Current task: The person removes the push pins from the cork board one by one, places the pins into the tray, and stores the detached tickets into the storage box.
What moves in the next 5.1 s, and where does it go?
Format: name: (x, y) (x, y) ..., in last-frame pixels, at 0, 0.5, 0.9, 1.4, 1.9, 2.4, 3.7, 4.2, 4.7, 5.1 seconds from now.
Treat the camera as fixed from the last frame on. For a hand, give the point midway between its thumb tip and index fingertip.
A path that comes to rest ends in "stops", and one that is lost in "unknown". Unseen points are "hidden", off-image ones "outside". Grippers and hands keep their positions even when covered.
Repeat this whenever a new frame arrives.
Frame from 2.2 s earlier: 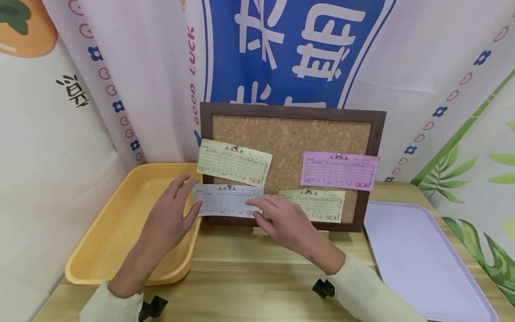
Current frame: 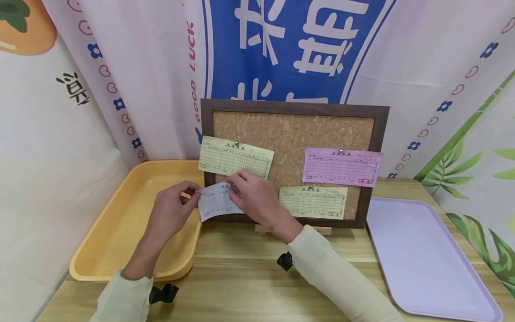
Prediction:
white paper ticket: (229, 199) (229, 199) (229, 200) (228, 200) (228, 201) (229, 201) (224, 206) (219, 211) (208, 211) (197, 211)
silver push pin: (230, 185) (229, 186) (229, 186) hidden hidden hidden (252, 198) (288, 209) (329, 210) (357, 215)
left hand: (194, 193) (193, 193) (194, 193) (193, 193) (193, 195) (194, 195) (188, 199) (180, 203) (168, 200) (157, 200)
right hand: (221, 186) (222, 185) (222, 185) (222, 185) (224, 186) (223, 187) (247, 200) (282, 211) (324, 213) (350, 217)

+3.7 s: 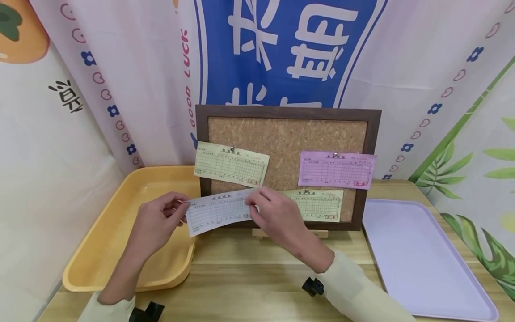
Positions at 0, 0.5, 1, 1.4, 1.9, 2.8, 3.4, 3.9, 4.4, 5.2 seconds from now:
white paper ticket: (220, 211) (213, 215) (203, 214) (193, 213) (181, 213) (165, 228) (164, 239) stops
silver push pin: (248, 202) (284, 213) (325, 213) (352, 217) (372, 223) (385, 245) (385, 253) (387, 255) stops
left hand: (184, 204) (175, 209) (163, 207) (152, 207) (139, 208) (129, 219) (131, 226) (132, 228) (134, 228) (167, 219)
right hand: (243, 205) (279, 215) (320, 216) (346, 219) (368, 226) (379, 247) (380, 255) (382, 256) (382, 256) (370, 240)

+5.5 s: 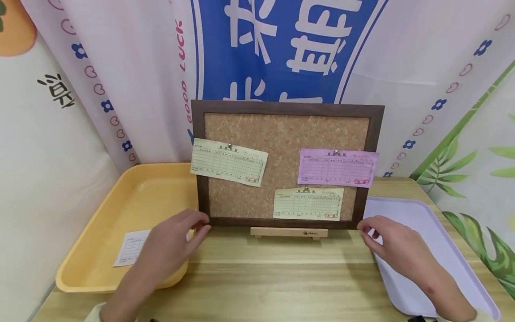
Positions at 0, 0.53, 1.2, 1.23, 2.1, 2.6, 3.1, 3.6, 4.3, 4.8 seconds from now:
left hand: (203, 225) (253, 219) (268, 199) (268, 199) (271, 195) stops
right hand: (354, 232) (328, 214) (308, 197) (307, 197) (303, 192) (301, 192) (298, 192) (299, 193) (299, 194) (302, 197)

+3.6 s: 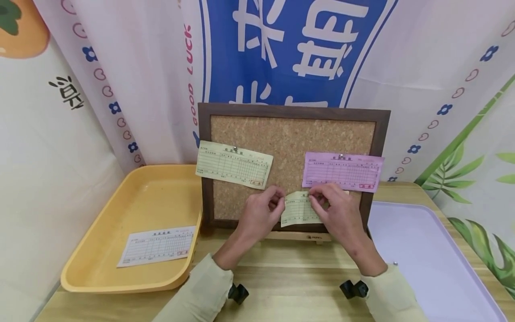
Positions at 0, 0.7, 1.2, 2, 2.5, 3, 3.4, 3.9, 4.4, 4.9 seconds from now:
pale yellow paper ticket: (309, 208) (309, 209) (309, 209) (294, 219) (281, 221) (268, 223) (252, 221) (234, 216) (210, 216) (184, 219)
silver push pin: (311, 194) (310, 195) (312, 197) (331, 214) (358, 223) (384, 235) (396, 240) (398, 246) (397, 252) (396, 253)
left hand: (277, 198) (278, 198) (278, 199) (263, 203) (248, 204) (234, 203) (219, 203) (198, 201) (172, 202) (146, 205)
right hand: (303, 196) (303, 197) (307, 201) (327, 214) (352, 225) (377, 236) (389, 240) (391, 248) (390, 253) (390, 256)

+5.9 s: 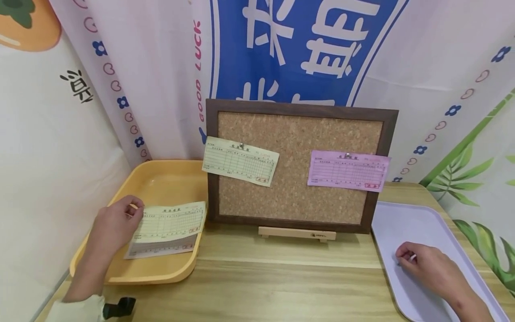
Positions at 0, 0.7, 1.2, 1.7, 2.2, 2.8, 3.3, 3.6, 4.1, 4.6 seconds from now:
pale yellow paper ticket: (169, 222) (165, 232) (179, 237) stops
left hand: (136, 209) (136, 212) (155, 206) (183, 189) (193, 182) (196, 163) (199, 154) stops
right hand: (391, 258) (391, 256) (373, 246) (339, 224) (288, 201) (254, 174) (241, 151) (238, 146) (236, 146) (233, 146)

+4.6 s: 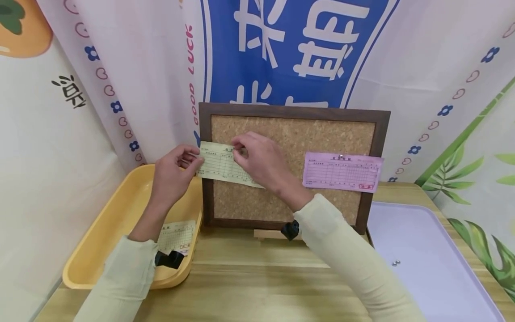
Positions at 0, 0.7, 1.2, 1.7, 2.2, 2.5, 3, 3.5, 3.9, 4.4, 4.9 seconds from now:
pale yellow paper ticket: (233, 165) (233, 166) (233, 166) (232, 167) (232, 167) (232, 168) (229, 171) (218, 183) (207, 194) (187, 202) (163, 200)
silver push pin: (234, 148) (234, 148) (234, 148) (233, 149) (233, 150) (232, 151) (235, 156) (260, 175) (291, 189) (341, 213) (381, 225)
left hand: (194, 157) (194, 159) (194, 159) (194, 161) (194, 162) (195, 163) (191, 165) (176, 177) (165, 188) (146, 200) (122, 203)
right hand: (226, 149) (227, 149) (227, 149) (227, 151) (227, 152) (228, 153) (231, 161) (255, 178) (284, 192) (336, 215) (375, 227)

